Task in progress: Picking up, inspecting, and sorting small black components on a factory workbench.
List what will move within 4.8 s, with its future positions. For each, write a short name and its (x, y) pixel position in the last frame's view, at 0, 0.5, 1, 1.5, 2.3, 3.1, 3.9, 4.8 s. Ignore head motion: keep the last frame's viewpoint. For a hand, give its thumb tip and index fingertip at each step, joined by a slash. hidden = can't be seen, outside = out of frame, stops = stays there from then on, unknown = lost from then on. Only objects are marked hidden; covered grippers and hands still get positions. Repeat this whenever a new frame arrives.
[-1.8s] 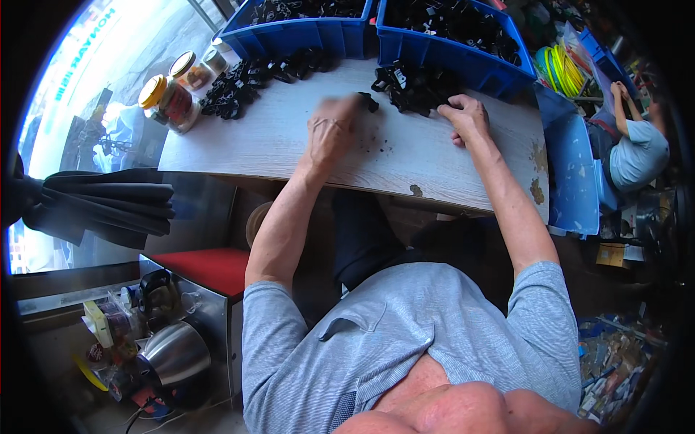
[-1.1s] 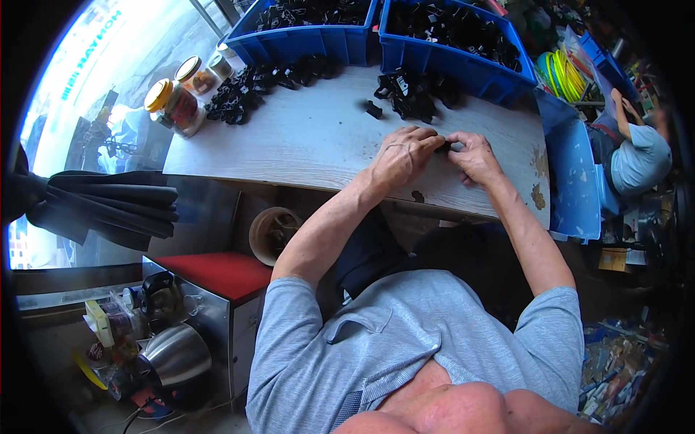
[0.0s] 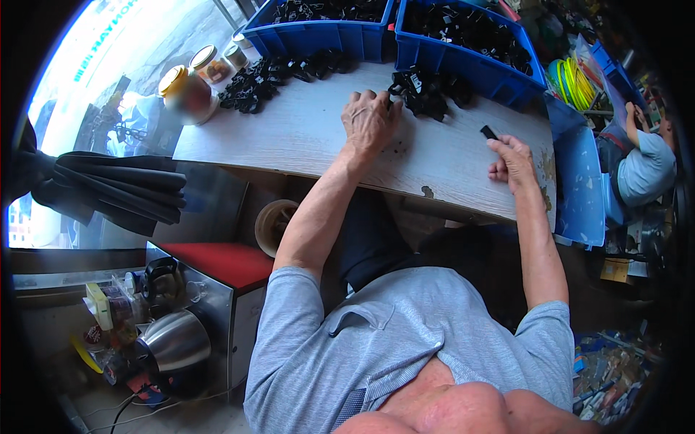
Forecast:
small black plastic clip: (389, 102) (405, 115) (420, 128) (417, 127) (418, 130) (424, 133) (431, 138) hidden
small black plastic insert: hidden hidden hidden (367, 91) (394, 115) hidden hidden hidden
left hand: (398, 104)/(385, 97) (417, 133)/(431, 118) (352, 76)/(351, 62) (364, 110)/(369, 97) (388, 121)/(386, 115) (409, 134)/(422, 128) (425, 132)/(425, 117) (337, 77)/(338, 66)
right hand: (491, 141)/(495, 139) (538, 135)/(539, 137) (453, 137)/(458, 126) (423, 135)/(430, 122) (426, 141)/(430, 129) (428, 143)/(428, 130) (432, 147)/(431, 135) (462, 137)/(468, 125)

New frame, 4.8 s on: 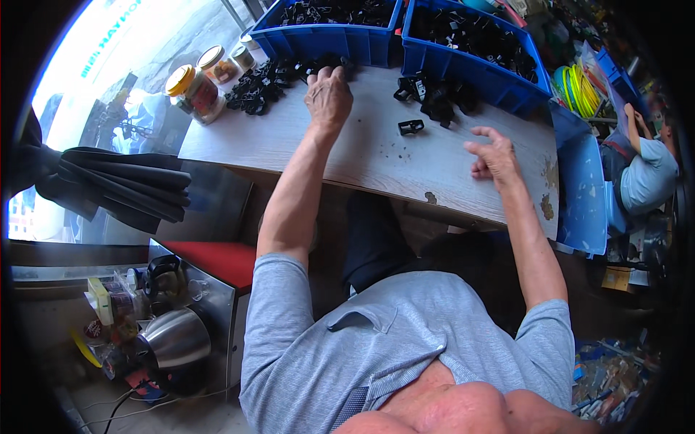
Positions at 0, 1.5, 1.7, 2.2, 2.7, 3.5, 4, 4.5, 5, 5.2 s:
small black plastic insert: hidden (352, 109) (371, 123) hidden hidden hidden hidden hidden hidden hidden
small black plastic insert: hidden hidden hidden hidden hidden hidden (355, 95) (352, 90) (404, 109) (431, 115)
left hand: (341, 81)/(342, 70) (348, 116)/(345, 109) (364, 130)/(363, 122) (400, 136)/(413, 128) (402, 143)/(414, 127) (346, 84)/(350, 67) (351, 102)/(351, 92) (349, 96)/(344, 93) (400, 115)/(398, 105) (426, 117)/(425, 108)
right hand: (465, 143)/(472, 131) (408, 134)/(413, 124) (409, 139)/(413, 128) (414, 145)/(412, 132) (416, 147)/(416, 134) (489, 123)/(492, 125) (442, 113)/(448, 119) (440, 114)/(445, 119) (445, 119)/(447, 124) (445, 122)/(445, 127)

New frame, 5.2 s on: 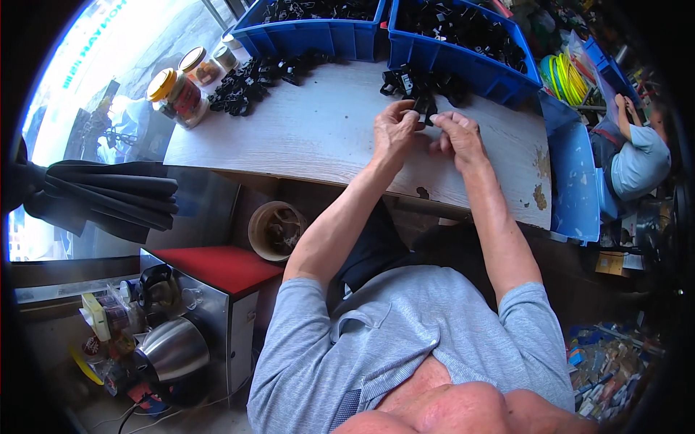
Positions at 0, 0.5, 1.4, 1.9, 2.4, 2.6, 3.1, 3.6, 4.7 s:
small black plastic clip: (429, 119) (421, 124) (417, 129) (419, 128) (537, 128) hidden hidden hidden hidden
small black plastic insert: hidden hidden hidden hidden (338, 71) (337, 70) (343, 78) (366, 102) hidden
small black plastic clip: hidden hidden hidden hidden (414, 105) (414, 105) (408, 103) (410, 117) (418, 124)
left hand: (413, 111)/(412, 102) (407, 129)/(418, 117) (399, 140)/(415, 123) (373, 100)/(374, 82) (344, 72)/(331, 64) (342, 70)/(329, 65) (337, 90)/(338, 77) (364, 110)/(364, 95) (370, 109)/(376, 89)
right hand: (433, 116)/(433, 120) (421, 129)/(422, 121) (416, 138)/(415, 123) (423, 137)/(428, 128) (521, 124)/(524, 126) (479, 116)/(482, 116) (410, 110)/(416, 106) (413, 121)/(419, 111) (421, 134)/(424, 124)

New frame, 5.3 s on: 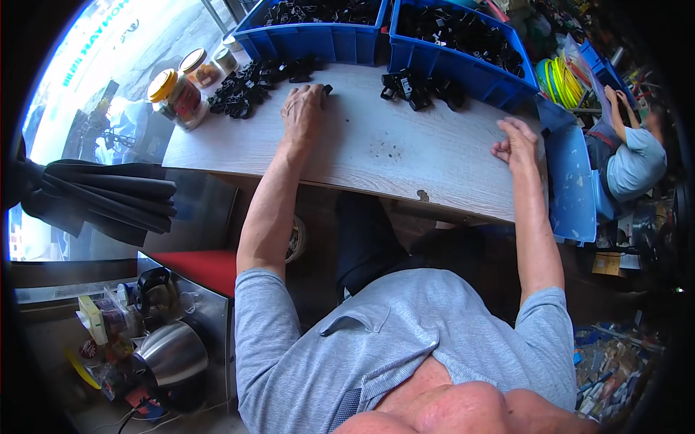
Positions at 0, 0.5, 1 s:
left hand: (319, 97)/(322, 89) (327, 101)/(325, 87) (385, 124)/(385, 105)
right hand: (500, 121)/(504, 119) (424, 114)/(426, 95) (417, 116)/(424, 112)

